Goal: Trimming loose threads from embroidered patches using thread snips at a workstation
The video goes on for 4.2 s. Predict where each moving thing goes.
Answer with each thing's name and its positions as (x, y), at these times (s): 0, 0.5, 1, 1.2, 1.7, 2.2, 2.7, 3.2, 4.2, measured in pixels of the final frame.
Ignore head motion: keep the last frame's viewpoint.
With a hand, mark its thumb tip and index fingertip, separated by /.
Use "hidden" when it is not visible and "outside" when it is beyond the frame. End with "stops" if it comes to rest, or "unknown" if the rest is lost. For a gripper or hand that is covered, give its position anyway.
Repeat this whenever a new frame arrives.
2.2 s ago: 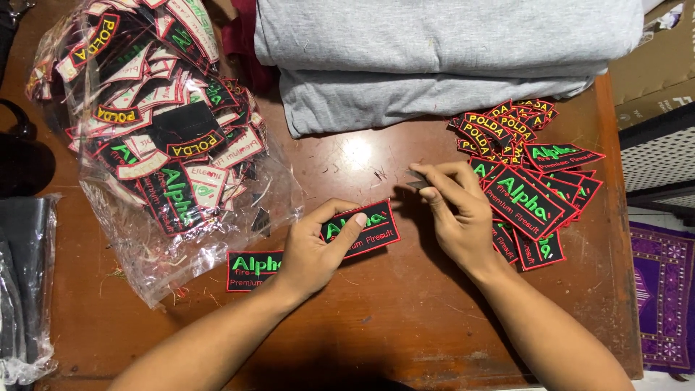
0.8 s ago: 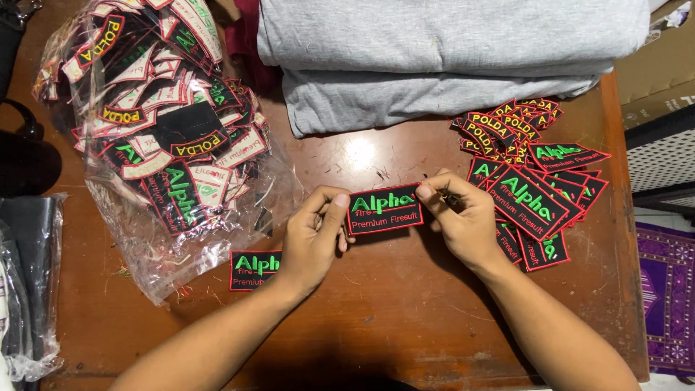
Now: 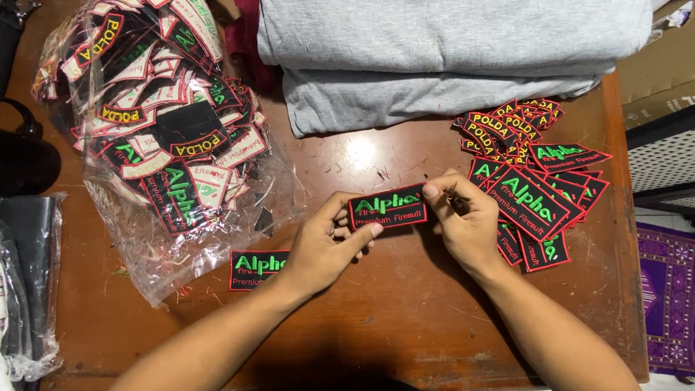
black Alpha patch with red border: (387, 209) (383, 204) (382, 217) (380, 223) (386, 240) (411, 259) (555, 321) outside outside
black Alpha patch with red border: (264, 269) (264, 269) (264, 269) (264, 269) (264, 269) (264, 269) (264, 269) (264, 269) (394, 216)
yellow thread snips: (455, 201) (445, 220) (443, 221) (444, 224) (452, 218) (455, 217) (543, 232) (613, 299) (478, 229)
left hand: (376, 229)/(372, 206) (369, 220)/(377, 219) (361, 210)/(365, 201) (352, 203)/(362, 213) (357, 207)/(367, 213) (347, 202)/(365, 204) (360, 216)/(376, 223) (412, 289)/(408, 290) (419, 238)/(426, 216)
right hand: (427, 188)/(424, 194) (411, 198)/(404, 201) (407, 204)/(416, 230) (405, 208)/(419, 239) (410, 196)/(409, 207) (413, 191)/(409, 199) (507, 183)/(500, 189) (613, 243)/(599, 242) (448, 199)/(423, 198)

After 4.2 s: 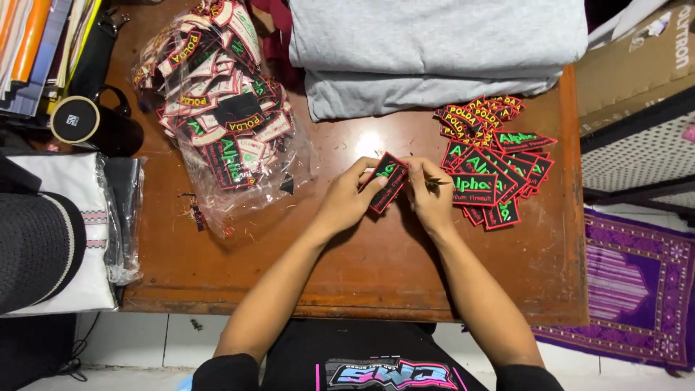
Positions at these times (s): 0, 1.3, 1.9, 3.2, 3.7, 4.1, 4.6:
black Alpha patch with red border: (383, 182) (379, 193) (394, 210) (378, 137) (370, 152) stops
yellow thread snips: (434, 182) (431, 200) (449, 227) (428, 156) (415, 165) (431, 165) (436, 163)
left hand: (390, 182)/(395, 169) (356, 174)/(365, 169) (360, 215)/(370, 205) (364, 137)/(370, 139) (372, 144)/(372, 143) (371, 148)/(368, 150) (365, 146)/(364, 147)
right hand: (414, 161)/(398, 162) (413, 180)/(406, 190) (433, 205)/(428, 221) (414, 133)/(407, 143) (403, 147)/(398, 153) (418, 141)/(411, 148) (427, 142)/(418, 149)

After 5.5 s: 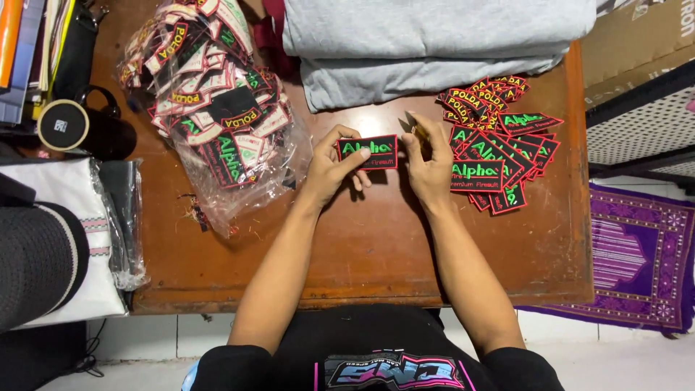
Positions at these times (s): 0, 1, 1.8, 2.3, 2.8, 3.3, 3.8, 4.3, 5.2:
yellow thread snips: (417, 131) (415, 144) (417, 146) (413, 145) (413, 142) (414, 145) (415, 145) (412, 148) (420, 141)
left hand: (369, 153)/(363, 143) (369, 149)/(379, 143) (370, 142)/(381, 140) (383, 155)/(382, 144) (383, 149)/(382, 141) (386, 150)/(385, 142) (383, 150)/(383, 143) stops
right hand: (405, 133)/(412, 114) (403, 153)/(402, 138) (408, 154)/(406, 140) (405, 153)/(403, 140) (406, 150)/(404, 138) (406, 152)/(405, 142) (407, 151)/(404, 141) (406, 156)/(403, 149) (410, 147)/(412, 130)

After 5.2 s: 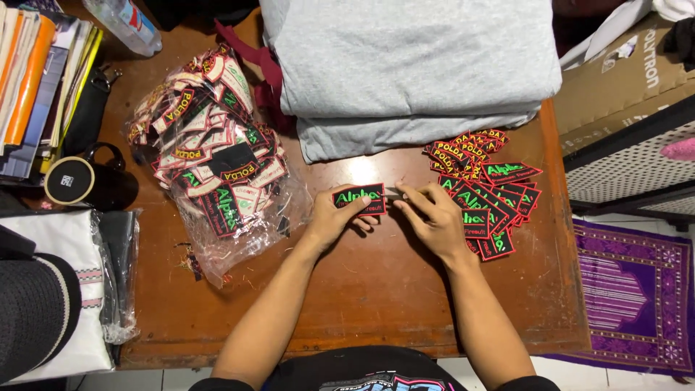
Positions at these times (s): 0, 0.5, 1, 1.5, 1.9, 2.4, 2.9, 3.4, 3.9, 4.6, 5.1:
yellow thread snips: (406, 197) (406, 198) (404, 198) (403, 198) (400, 203) (396, 203) (394, 204) (397, 206) (399, 204) (411, 195) (409, 196)
left hand: (371, 201)/(374, 196) (373, 205)/(376, 198) (371, 203)/(373, 200) (371, 205)/(374, 202) (370, 204)/(371, 203) (369, 202)/(369, 203) (371, 200)/(372, 207) (373, 206)/(372, 212) (373, 207)/(377, 209) (359, 192)/(356, 189) (366, 198)/(360, 190)
right hand: (397, 202)/(398, 187) (398, 207)/(397, 194) (395, 207)/(393, 193) (400, 206)/(393, 195) (395, 211)/(391, 194) (392, 212)/(390, 193) (392, 214)/(388, 198) (397, 212)/(388, 200) (398, 214)/(392, 199) (417, 199)/(405, 184) (400, 206)/(405, 184)

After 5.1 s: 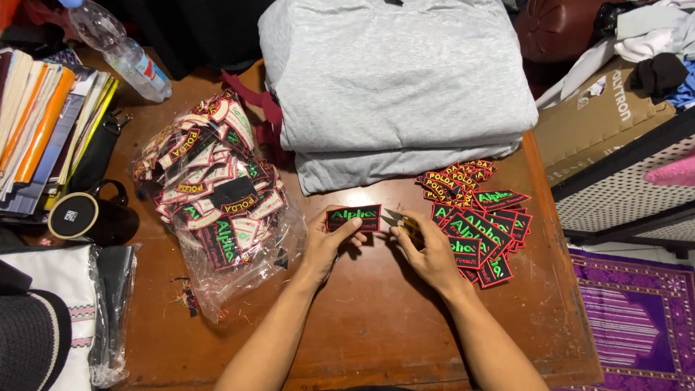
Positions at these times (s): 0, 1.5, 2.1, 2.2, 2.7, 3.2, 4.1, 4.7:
black Alpha patch with red border: (353, 219) (352, 229) (352, 227) (352, 227) (353, 237) (354, 232) stops
yellow thread snips: (403, 222) (394, 225) (400, 214) (405, 220) (400, 220) (414, 227) (406, 238) (407, 237)
left hand: (361, 224)/(355, 217) (366, 230)/(367, 231) (365, 228)/(367, 230) (365, 228)/(366, 230) (357, 237)/(365, 241) (359, 231)/(356, 236) (363, 233)/(362, 236) (361, 232)/(362, 234)
right hand: (394, 231)/(398, 210) (391, 236)/(383, 220) (403, 224)/(396, 202) (414, 221)/(401, 209) (403, 229)/(395, 215) (410, 234)/(407, 216) (404, 250)/(399, 239) (405, 248)/(400, 240)

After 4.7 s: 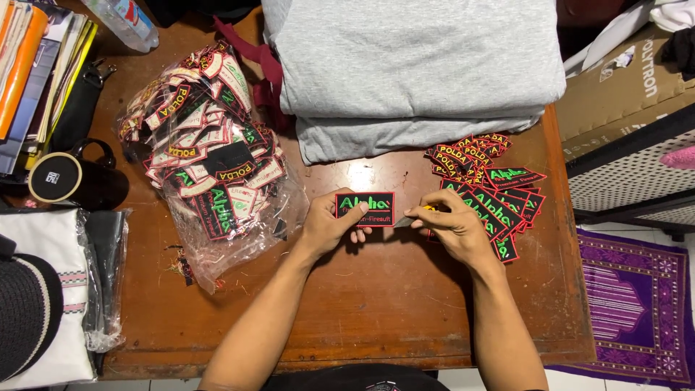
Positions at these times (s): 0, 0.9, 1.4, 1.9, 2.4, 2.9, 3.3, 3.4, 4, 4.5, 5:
yellow thread snips: (416, 215) (422, 210) (416, 214) (413, 215) (413, 216) (421, 209) (424, 200) stops
right hand: (412, 227)/(407, 217) (418, 221)/(416, 211) (413, 223)/(411, 213) (410, 223)/(407, 215) (410, 222)/(407, 215) (417, 219)/(415, 207) (420, 208)/(420, 193) stops

